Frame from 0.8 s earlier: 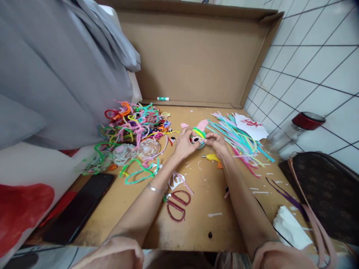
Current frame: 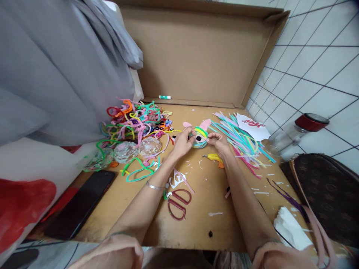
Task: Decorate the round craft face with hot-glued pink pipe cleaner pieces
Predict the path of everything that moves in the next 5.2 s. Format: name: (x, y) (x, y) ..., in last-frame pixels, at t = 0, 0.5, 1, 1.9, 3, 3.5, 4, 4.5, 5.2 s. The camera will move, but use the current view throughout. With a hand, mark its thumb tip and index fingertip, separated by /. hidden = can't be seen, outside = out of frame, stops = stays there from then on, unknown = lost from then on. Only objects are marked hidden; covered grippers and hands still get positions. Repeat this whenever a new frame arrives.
yellow hot glue gun: (214, 157) (214, 157) (214, 157) (214, 157) (220, 155) (223, 141) (221, 140) stops
short pink pipe cleaner piece: (200, 134) (200, 134) (199, 135) (199, 137) (193, 133) stops
right hand: (204, 140)/(209, 137) (204, 139)/(208, 138) (204, 139)/(207, 138) (203, 139)/(207, 138) (220, 160)/(228, 159) (220, 148)/(226, 147) (220, 147)/(225, 145) stops

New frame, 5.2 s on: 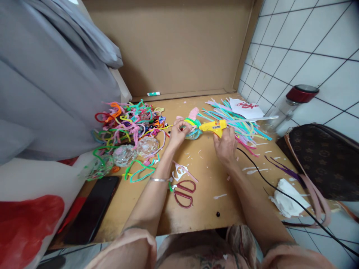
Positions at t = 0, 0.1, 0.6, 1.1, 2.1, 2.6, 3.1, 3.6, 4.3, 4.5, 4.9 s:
yellow hot glue gun: (214, 126) (214, 126) (216, 126) (217, 126) (218, 127) (218, 127) (217, 127) (217, 127) (217, 127) (217, 127) (223, 125)
short pink pipe cleaner piece: (187, 125) (187, 125) (187, 124) (187, 124) (186, 124) (186, 123) (182, 119) (189, 118) (185, 113) (185, 112) (188, 121)
left hand: (190, 127)/(189, 128) (190, 127)/(189, 128) (189, 126)/(189, 128) (189, 126)/(188, 128) (189, 126)/(188, 127) (189, 126)/(188, 127) (186, 120)/(184, 122) (190, 116)/(187, 115) (187, 112)/(183, 120) (187, 113)/(184, 120) (194, 119)/(190, 123)

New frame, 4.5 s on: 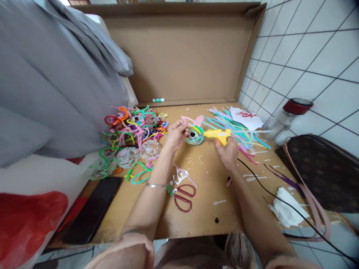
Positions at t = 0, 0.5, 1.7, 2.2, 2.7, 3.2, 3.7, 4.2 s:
yellow hot glue gun: (218, 134) (224, 133) (223, 138) (223, 138) (229, 137) (220, 155) stops
short pink pipe cleaner piece: (188, 119) (191, 127) (190, 129) (191, 130) (188, 127) (194, 132) (197, 144) (199, 143)
left hand: (190, 119)/(187, 126) (197, 125)/(193, 129) (199, 131)/(192, 131) (199, 130)/(192, 131) (197, 127)/(191, 129) (195, 131)/(194, 135) (196, 139)/(194, 136) (196, 139)/(195, 138)
right hand: (217, 140)/(221, 140) (219, 139)/(223, 139) (222, 144)/(225, 145) (222, 144)/(226, 144) (223, 145)/(229, 143) (220, 159)/(227, 159) (204, 136)/(201, 138) (206, 137)/(204, 139)

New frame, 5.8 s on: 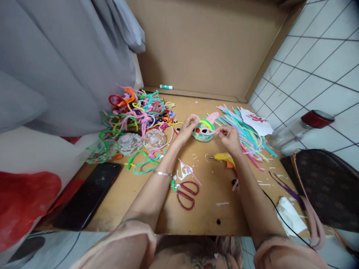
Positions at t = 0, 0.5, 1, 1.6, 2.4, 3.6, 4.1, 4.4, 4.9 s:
left hand: (200, 121)/(199, 120) (200, 130)/(201, 124) stops

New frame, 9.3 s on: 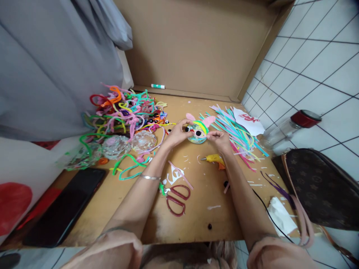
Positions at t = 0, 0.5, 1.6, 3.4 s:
left hand: (192, 134)/(193, 126) (192, 133)/(192, 125) (199, 137)/(191, 128) (196, 137)/(200, 132)
right hand: (206, 135)/(207, 135) (206, 136)/(207, 136) (214, 137)/(211, 132) (202, 138)/(213, 128)

